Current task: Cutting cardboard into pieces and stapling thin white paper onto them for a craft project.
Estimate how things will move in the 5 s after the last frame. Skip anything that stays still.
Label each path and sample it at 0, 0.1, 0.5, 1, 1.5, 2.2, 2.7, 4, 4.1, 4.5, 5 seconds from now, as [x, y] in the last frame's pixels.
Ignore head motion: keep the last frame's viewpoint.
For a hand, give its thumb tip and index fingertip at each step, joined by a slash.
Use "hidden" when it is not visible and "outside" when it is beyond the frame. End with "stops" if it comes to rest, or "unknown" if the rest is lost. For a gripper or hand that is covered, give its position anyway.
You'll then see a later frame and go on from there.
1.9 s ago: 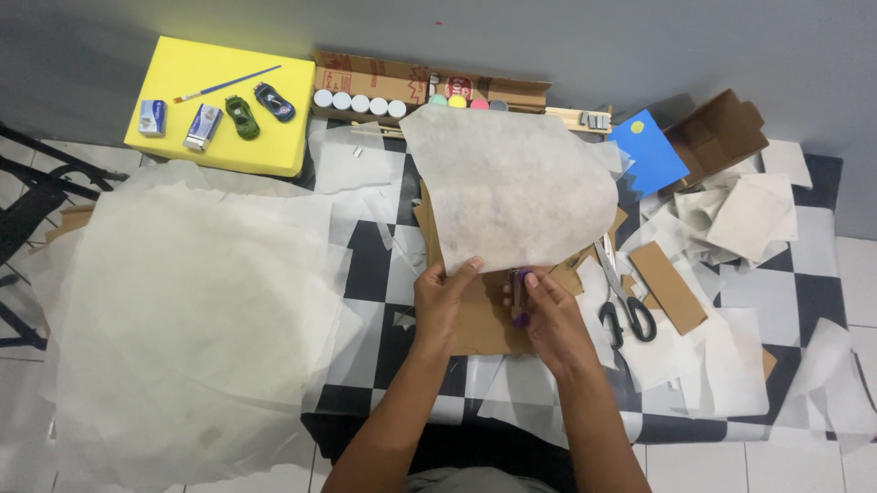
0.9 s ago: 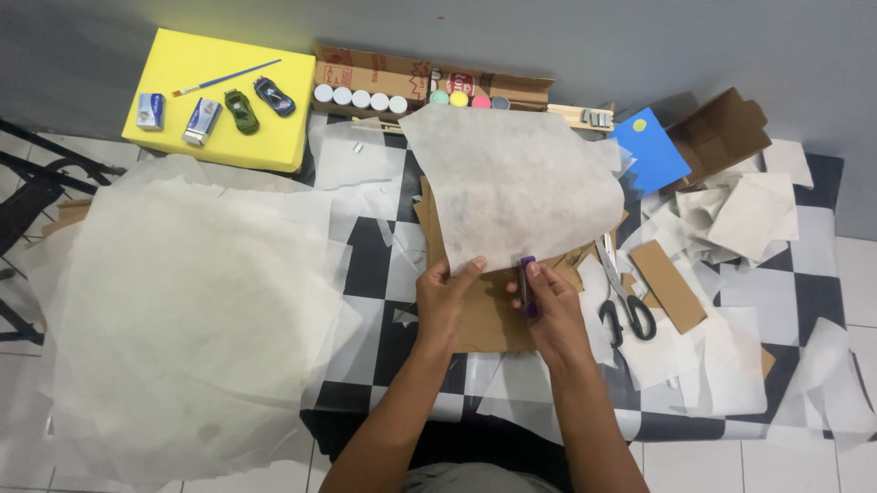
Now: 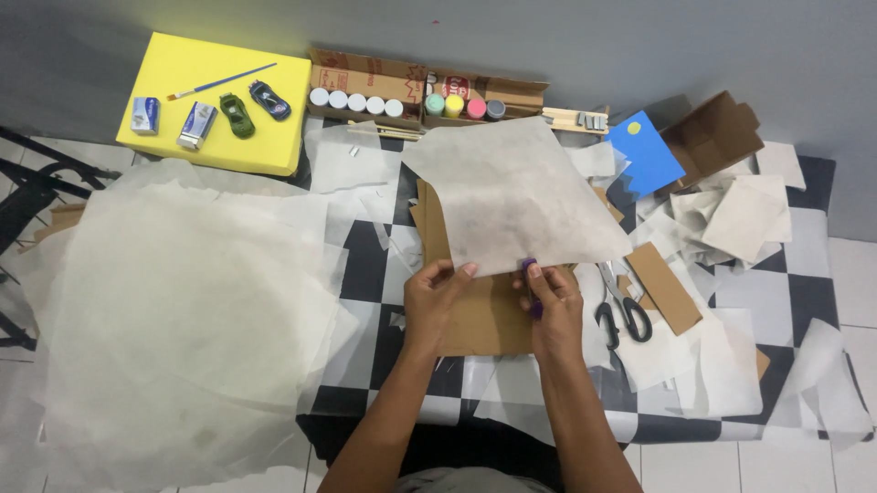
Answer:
thin white paper sheet: [514, 197] [516, 196] [520, 191] [521, 186] [520, 186] [520, 185] [492, 175] [473, 205] [469, 205] [460, 192] [487, 218]
purple stapler: [532, 286] [535, 286] [525, 287] [502, 295] [500, 296] [498, 292] [520, 280] [522, 276] [553, 281] stops
small cardboard square: hidden hidden hidden hidden hidden hidden hidden [426, 197] [422, 206] [402, 219] [426, 242]
left hand: [475, 267]/[466, 266] [472, 269]/[464, 265] [470, 269]/[464, 266] [476, 271]/[471, 266] [478, 271]/[473, 265] [478, 271]/[474, 267] [430, 244]/[430, 249] [428, 227]/[427, 223] [431, 226]/[429, 229] [409, 226]/[406, 251] [442, 248]/[432, 249]
right hand: [533, 265]/[525, 274] [535, 265]/[530, 274] [526, 270]/[518, 274] [503, 276]/[495, 279] [501, 276]/[494, 281] [500, 275]/[494, 280] [500, 280]/[523, 263] [510, 284]/[496, 293] [504, 280]/[469, 310] [498, 283]/[518, 256] [537, 286]/[518, 267]

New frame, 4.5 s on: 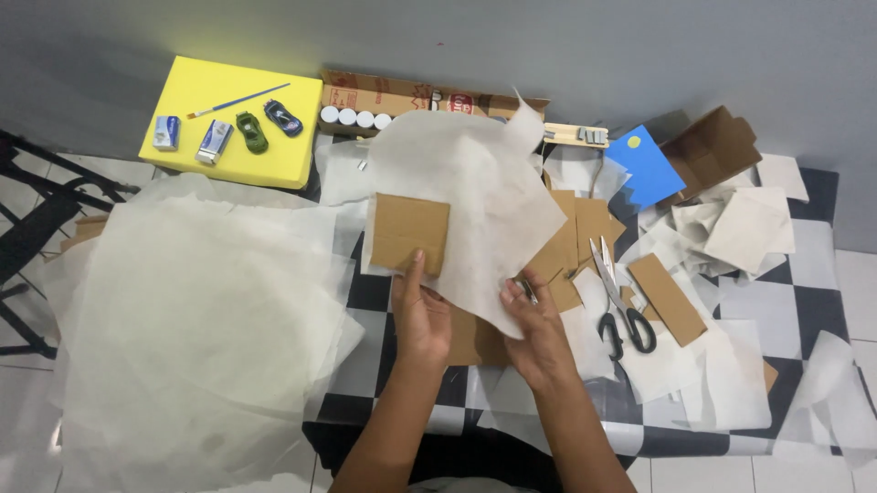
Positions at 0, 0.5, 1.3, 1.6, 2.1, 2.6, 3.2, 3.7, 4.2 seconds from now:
thin white paper sheet: [466, 208] [492, 233] [510, 226] [513, 220] [475, 212] [444, 257] [430, 265] [432, 267] [432, 244]
small cardboard square: [410, 234] [433, 256] [483, 277] [482, 276] [485, 288] hidden hidden hidden [472, 270]
left hand: [417, 240]/[413, 265] [448, 262]/[438, 263] [491, 286]/[492, 268] [489, 288]/[491, 267] [485, 290]/[490, 266] [403, 258]/[412, 236] [423, 292]/[403, 292] [436, 293]/[409, 293] [438, 280]/[405, 272]
right hand: [503, 296]/[523, 271] [542, 299]/[523, 281] [521, 283]/[536, 274] [540, 274]/[550, 264] [504, 291]/[500, 277] [489, 313]/[458, 293] [490, 324]/[452, 302] [485, 331]/[448, 310] [488, 301]/[480, 292]

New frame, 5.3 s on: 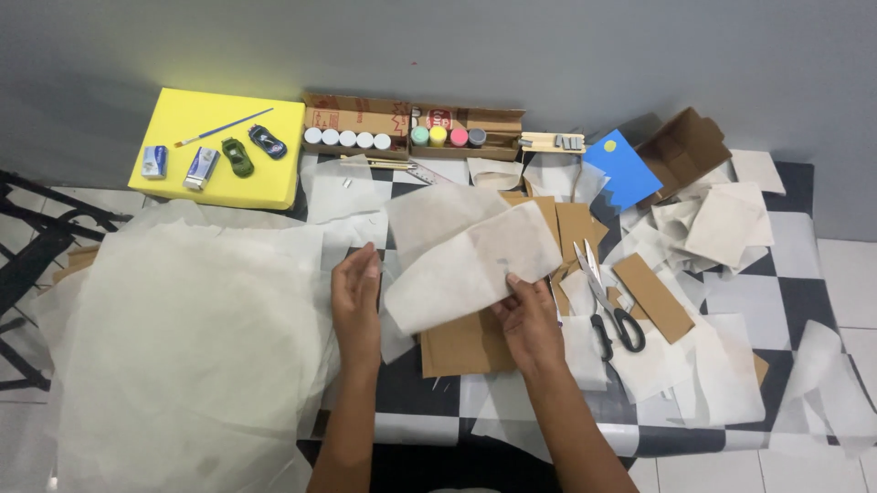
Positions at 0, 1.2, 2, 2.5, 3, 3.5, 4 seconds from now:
thin white paper sheet: [469, 260] [450, 249] [425, 247] [424, 247] [437, 240] [420, 249] [422, 247]
purple stapler: [542, 296] [542, 296] [543, 291] [534, 299] [558, 292] [520, 300] [508, 306]
small cardboard square: [510, 246] [489, 251] [467, 247] [468, 248] [478, 261] [463, 250] [464, 246]
left hand: [375, 264]/[366, 251] [485, 276]/[463, 260] [468, 275]/[435, 255] [468, 279]/[433, 255] [468, 291]/[441, 256] [459, 277]/[436, 254] [464, 274]/[433, 256]
right hand: [510, 277]/[512, 265] [516, 275]/[510, 277] [529, 295]/[545, 280] [512, 308]/[532, 294] [521, 286]/[537, 265] [539, 289]/[519, 273] [518, 300]/[509, 282]

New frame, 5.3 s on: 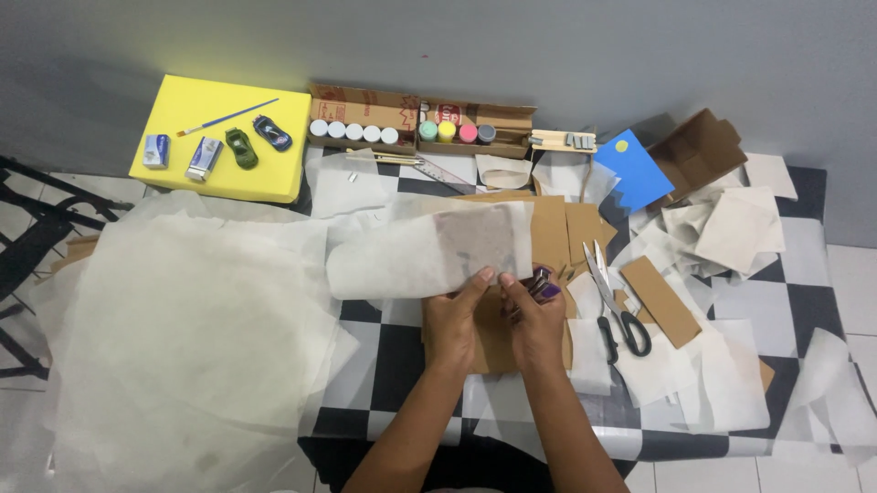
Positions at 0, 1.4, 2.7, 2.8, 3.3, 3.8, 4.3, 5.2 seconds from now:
thin white paper sheet: [432, 251] [421, 244] [431, 246] [432, 245] [433, 249] [437, 249] [462, 251] [466, 248]
purple stapler: [532, 292] [499, 286] [513, 295] [513, 294] [513, 297] [514, 297] [531, 291] [499, 305]
small cardboard square: [476, 245] [457, 238] [475, 244] [475, 244] [476, 247] [480, 248] [506, 242] [515, 243]
right hand: [504, 276]/[523, 270] [498, 292]/[502, 276] [502, 294]/[506, 278] [503, 294]/[507, 276] [504, 293]/[509, 280] [509, 286]/[513, 278] [528, 278]/[535, 273] [491, 297]/[494, 291]

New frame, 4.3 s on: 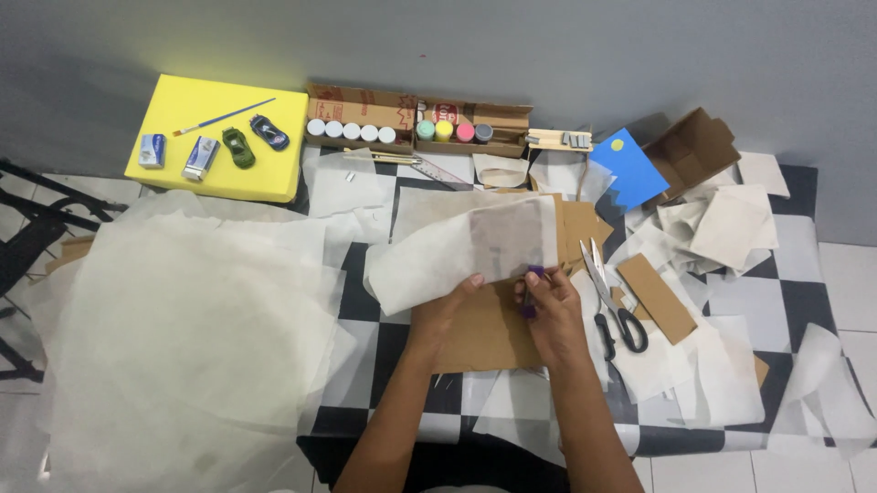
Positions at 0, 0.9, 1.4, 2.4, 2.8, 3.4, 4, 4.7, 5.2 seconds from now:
thin white paper sheet: [463, 249] [467, 246] [469, 245] [443, 241] [449, 253] [430, 232] [475, 210] [451, 209] [445, 211]
purple stapler: [532, 290] [499, 303] [500, 302] [513, 296] [566, 295] [577, 304] [521, 319] [518, 305] [518, 305]
small cardboard square: [507, 241] [516, 242] [518, 240] [483, 238] [494, 261] [479, 251] [460, 269] [425, 255] [413, 255]
left hand: [481, 270]/[460, 259] [495, 286]/[468, 256] [491, 282]/[471, 254] [452, 269]/[438, 244] [454, 278]/[441, 257] [462, 274]/[436, 249] [484, 272]/[463, 273] [434, 279]/[375, 241] [479, 298]/[466, 234]
right hand: [529, 277]/[536, 272] [492, 295]/[494, 290] [494, 293]/[495, 286] [497, 303]/[515, 277] [546, 281]/[546, 274] [545, 286]/[554, 279] [499, 303]/[502, 272] [591, 309]/[626, 288] [603, 337]/[626, 311]

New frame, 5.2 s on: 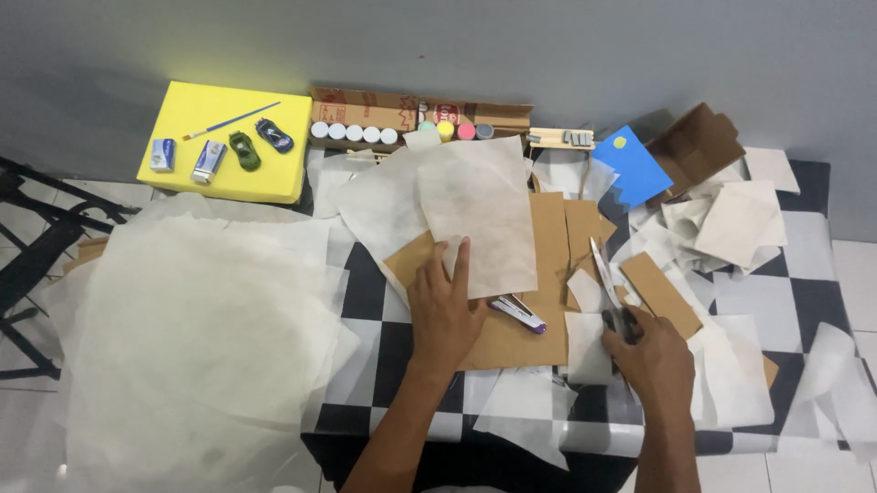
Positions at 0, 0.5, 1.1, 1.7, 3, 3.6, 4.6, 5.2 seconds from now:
thin white paper sheet: [445, 216] [423, 214] [423, 231] [442, 238] [443, 228] [438, 230] [441, 230] [438, 241]
black-handled scissors: [617, 304] [639, 294] [692, 255] [541, 335] [491, 338] [494, 333] [515, 325] [508, 340]
left hand: [480, 303]/[466, 239] [440, 281]/[435, 275] [448, 290]/[444, 268] [462, 292]/[454, 282] [461, 288]/[451, 272] [451, 291]/[446, 279] [409, 287]/[403, 276] [439, 296]/[425, 280]
right hand: [606, 340]/[630, 314] [634, 348]/[649, 286] [644, 291]/[705, 254] [556, 368]/[518, 351] [504, 340]/[472, 339] [498, 343]/[476, 339] [504, 349]/[499, 330] [537, 373]/[494, 359]

